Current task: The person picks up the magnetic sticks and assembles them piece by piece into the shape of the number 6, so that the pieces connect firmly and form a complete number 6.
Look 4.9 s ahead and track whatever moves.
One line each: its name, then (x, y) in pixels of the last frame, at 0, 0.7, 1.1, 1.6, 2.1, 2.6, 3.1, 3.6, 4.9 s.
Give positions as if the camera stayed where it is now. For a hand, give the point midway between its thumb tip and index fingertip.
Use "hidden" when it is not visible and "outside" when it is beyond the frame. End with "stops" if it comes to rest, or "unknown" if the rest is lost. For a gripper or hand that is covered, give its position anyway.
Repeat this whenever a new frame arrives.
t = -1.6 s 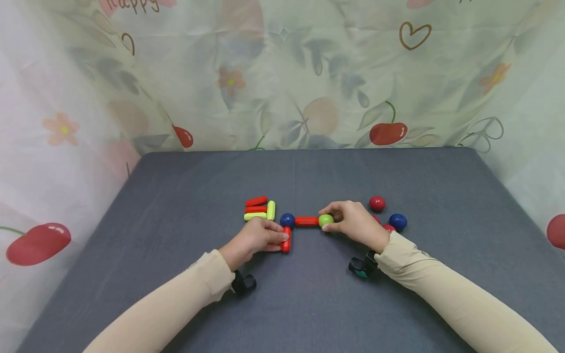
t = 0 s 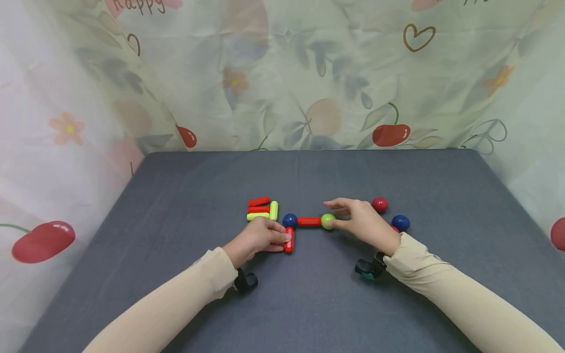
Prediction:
blue magnetic ball: (401, 224) (401, 224) (401, 224) (401, 224) (401, 224) (404, 219) (402, 204) (383, 205) (322, 250)
right hand: (324, 213) (372, 195) (397, 207) (393, 220) (392, 223) (394, 217) (393, 201) (376, 202) (315, 245)

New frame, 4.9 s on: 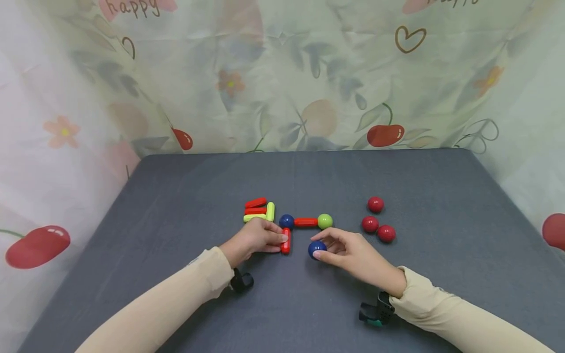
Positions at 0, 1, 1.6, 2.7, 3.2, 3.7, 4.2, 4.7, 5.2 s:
blue magnetic ball: (318, 250) (292, 259) (287, 260) stops
left hand: (288, 234) (287, 235) (287, 234) (288, 233) (289, 232) (280, 217) (257, 195) (256, 210) (259, 217)
right hand: (311, 245) (288, 258) (285, 258) stops

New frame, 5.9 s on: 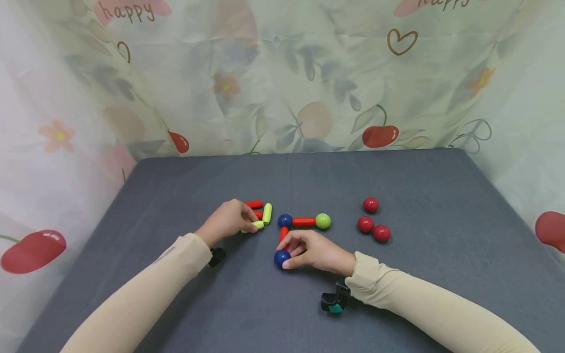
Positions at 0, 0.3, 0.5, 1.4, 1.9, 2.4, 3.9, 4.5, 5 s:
yellow-green magnetic stick: (252, 227) (253, 228) (256, 235) (276, 285) (281, 281) stops
left hand: (259, 225) (259, 226) (262, 233) (278, 278) (283, 275) stops
right hand: (281, 255) (281, 255) (281, 255) (281, 255) (281, 254) (281, 255) (296, 246) (361, 221) (377, 223)

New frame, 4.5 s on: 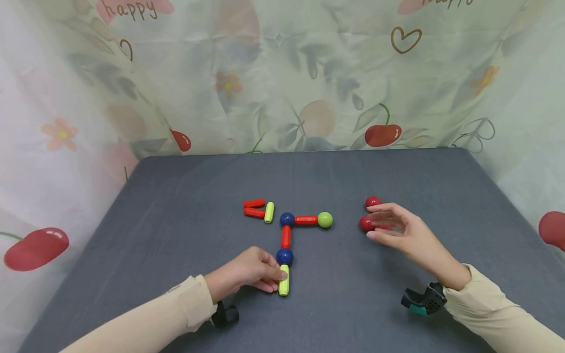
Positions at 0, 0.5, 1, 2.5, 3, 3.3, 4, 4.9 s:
red magnetic ball: (384, 232) (384, 232) (384, 233) (377, 218) (337, 246) (318, 266) (287, 304) (286, 305)
right hand: (363, 220) (379, 222) (375, 228) (367, 216) (330, 244) (311, 262) (284, 298) (282, 300)

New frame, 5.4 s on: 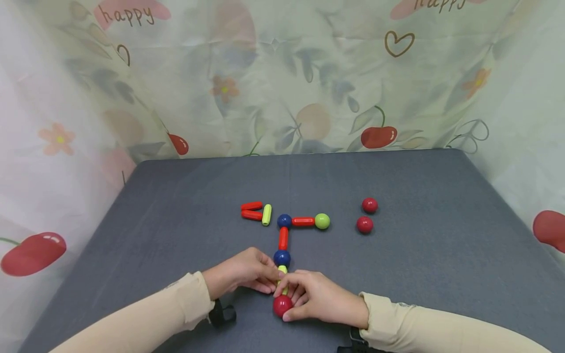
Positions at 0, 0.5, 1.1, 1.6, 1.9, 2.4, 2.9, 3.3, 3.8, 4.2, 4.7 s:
red magnetic stick: (252, 215) (252, 215) (252, 215) (253, 215) (255, 217) (253, 220) (257, 217) (284, 214) (320, 234) (324, 251) (324, 252)
left hand: (284, 272) (281, 269) (256, 212) (255, 213) (258, 216) (256, 218) (260, 216) (285, 214) (320, 233) (323, 249) (323, 252)

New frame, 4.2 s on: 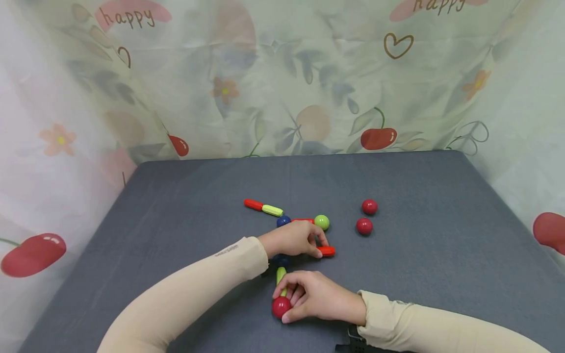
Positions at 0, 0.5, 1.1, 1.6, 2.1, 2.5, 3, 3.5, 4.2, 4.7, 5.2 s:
left hand: (322, 250) (323, 253) (322, 254) (317, 244) (288, 233) (286, 246) stops
right hand: (280, 303) (280, 303) (280, 303) (280, 303) (279, 303) (279, 303) (281, 303) (296, 266) (316, 249) (318, 251) (314, 255)

